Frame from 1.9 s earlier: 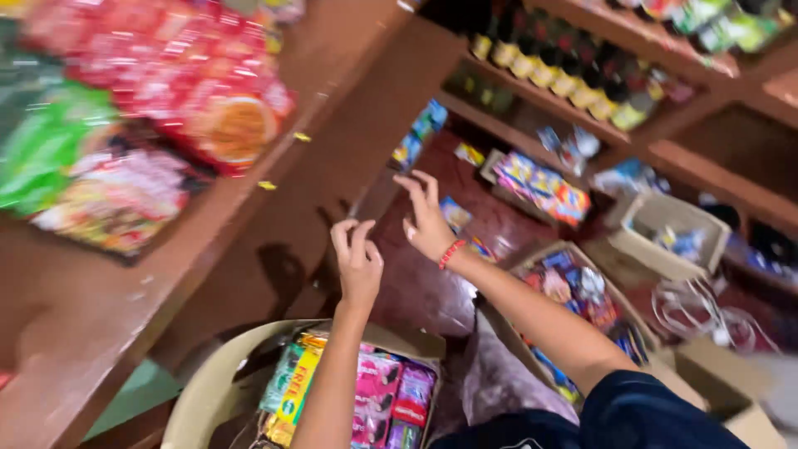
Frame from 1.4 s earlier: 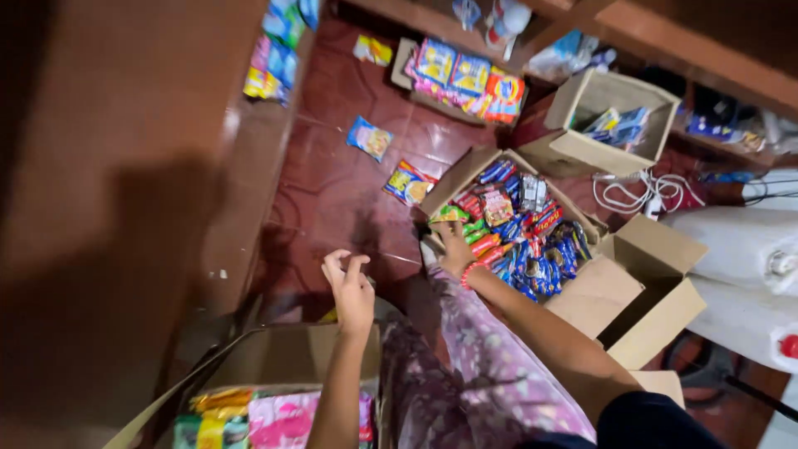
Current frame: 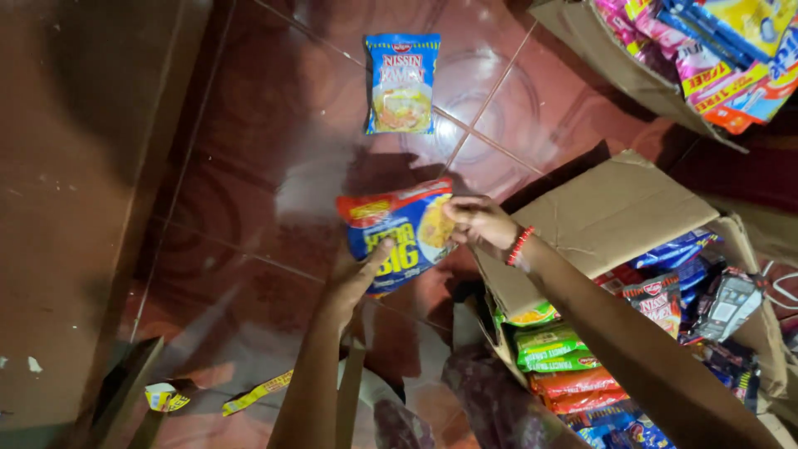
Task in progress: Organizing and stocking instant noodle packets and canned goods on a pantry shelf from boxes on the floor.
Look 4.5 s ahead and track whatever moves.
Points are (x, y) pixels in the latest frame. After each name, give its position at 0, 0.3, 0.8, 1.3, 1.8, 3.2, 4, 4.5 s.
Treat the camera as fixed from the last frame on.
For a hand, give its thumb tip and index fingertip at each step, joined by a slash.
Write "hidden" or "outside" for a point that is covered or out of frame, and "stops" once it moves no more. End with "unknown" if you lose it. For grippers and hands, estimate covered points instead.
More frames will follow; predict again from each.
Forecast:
blue Xtra Big noodle packet: (399, 234) (352, 200) (358, 223) (348, 324) hidden hidden hidden hidden
light blue Nissin Ramen packet: (401, 84) (401, 84) (441, 137) (466, 232) hidden hidden hidden hidden
left hand: (388, 239)/(362, 215) (352, 214)/(351, 211) (349, 238)/(346, 235) (325, 353)/(322, 324) unknown
right hand: (448, 209)/(442, 212) (428, 140)/(409, 91) (436, 158)/(451, 124) (459, 262)/(494, 178) unknown

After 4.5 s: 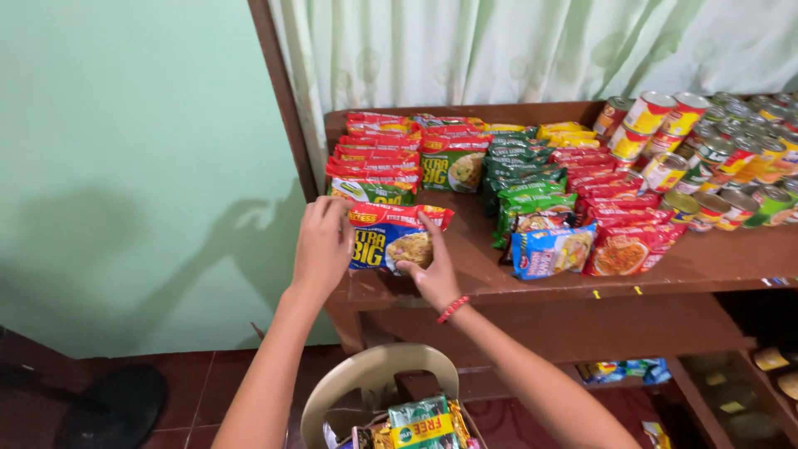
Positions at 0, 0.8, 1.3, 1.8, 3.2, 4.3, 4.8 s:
blue Xtra Big noodle packet: (391, 239) (362, 210) (340, 225) stops
left hand: (350, 226)/(348, 204) (352, 228)/(350, 224) (363, 248)/(369, 230) outside outside outside outside
right hand: (396, 266)/(419, 214) (379, 250)/(356, 219) (407, 303)/(403, 271) outside outside outside outside

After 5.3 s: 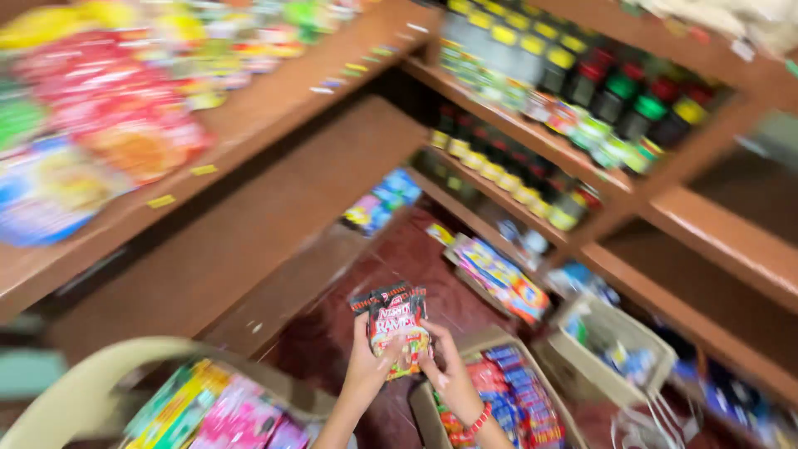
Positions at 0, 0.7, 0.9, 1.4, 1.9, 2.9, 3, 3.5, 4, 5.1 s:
black Nissin Ramen packet: (380, 319) outside outside outside outside outside outside outside outside outside
black Nissin Ramen packet: (399, 334) (181, 367) (85, 383) outside outside outside outside outside outside outside
left hand: (398, 335)/(383, 314) (65, 436)/(40, 410) outside outside outside outside outside outside outside outside
right hand: (418, 352)/(421, 322) (98, 440)/(130, 344) outside/(14, 343) outside outside outside outside outside outside outside

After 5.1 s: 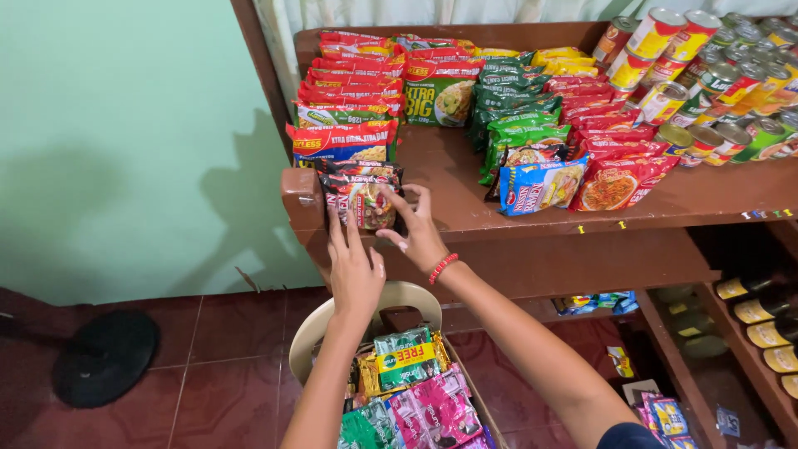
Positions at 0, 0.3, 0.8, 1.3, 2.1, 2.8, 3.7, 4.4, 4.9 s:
black Nissin Ramen packet: (360, 176) (268, 134) stops
black Nissin Ramen packet: (362, 201) (279, 169) stops
yellow Xtra Big noodle packet: hidden hidden hidden outside outside outside outside (624, 430) (511, 371)
yellow Xtra Big noodle packet: hidden hidden hidden outside outside outside outside (592, 392) (431, 354)
left hand: (373, 251)/(347, 209) (370, 250)/(362, 213) (566, 344)/(581, 335) outside outside outside outside (662, 406)/(647, 385) (464, 369)/(440, 336)
right hand: (378, 235)/(383, 186) (390, 230)/(408, 187) (594, 350)/(591, 338) outside outside outside outside outside (565, 394)/(557, 351)

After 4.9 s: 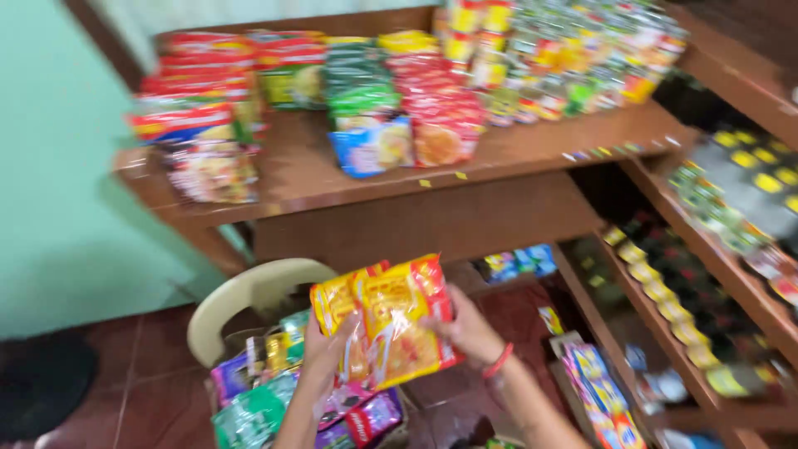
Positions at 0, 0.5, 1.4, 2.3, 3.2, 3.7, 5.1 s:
yellow Xtra Big noodle packet: (407, 319) (313, 127) (284, 99) hidden (275, 83) (275, 83) hidden
yellow Xtra Big noodle packet: (348, 318) (259, 266) (261, 235) (273, 93) (288, 112) (270, 106) hidden
left hand: (353, 314)/(340, 296) (224, 261)/(215, 248) (229, 226)/(220, 213) (289, 175)/(264, 153) (294, 183)/(272, 154) (285, 181)/(274, 149) (477, 392)/(482, 400)
right hand: (421, 318)/(423, 292) (305, 118)/(311, 94) (276, 92)/(263, 76) (275, 96)/(276, 58) (284, 138)/(263, 125) (273, 139)/(265, 127) outside

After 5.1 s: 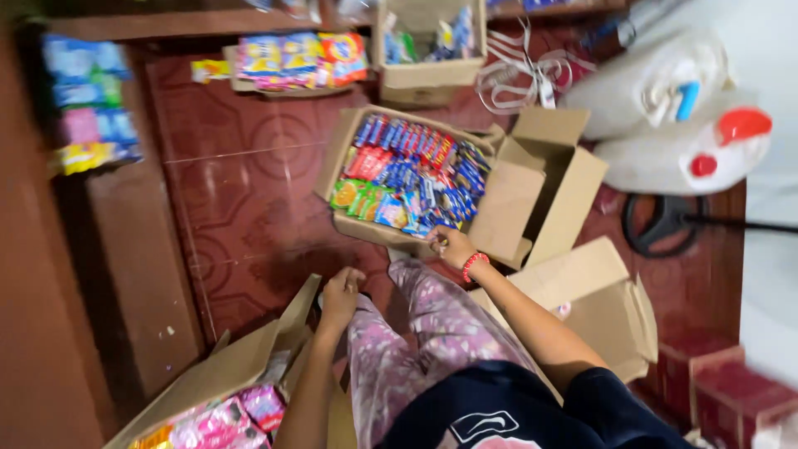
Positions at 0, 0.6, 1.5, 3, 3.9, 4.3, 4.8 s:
bunch of green Pancit Canton packets: (367, 202) (367, 202) (404, 174) (343, 217) (343, 242) (338, 253) (328, 320)
green Pancit Canton packet: (345, 193) (345, 193) (345, 193) (345, 193) (364, 201) (374, 214) (363, 298)
light blue Nissin Ramen packet: (391, 212) (391, 212) hidden (389, 194) (366, 178) hidden hidden
left hand: (351, 281)/(360, 276) (368, 248)/(372, 238) (368, 217)/(370, 208) (343, 205)/(330, 200) (339, 226)/(328, 223) (329, 243)/(324, 235) (312, 360)/(305, 337)
right hand: (433, 245)/(428, 241) (427, 231)/(425, 229) (404, 175)/(395, 166) (394, 203)/(394, 201) (370, 198)/(364, 187) (378, 202)/(380, 195) (356, 302)/(342, 288)

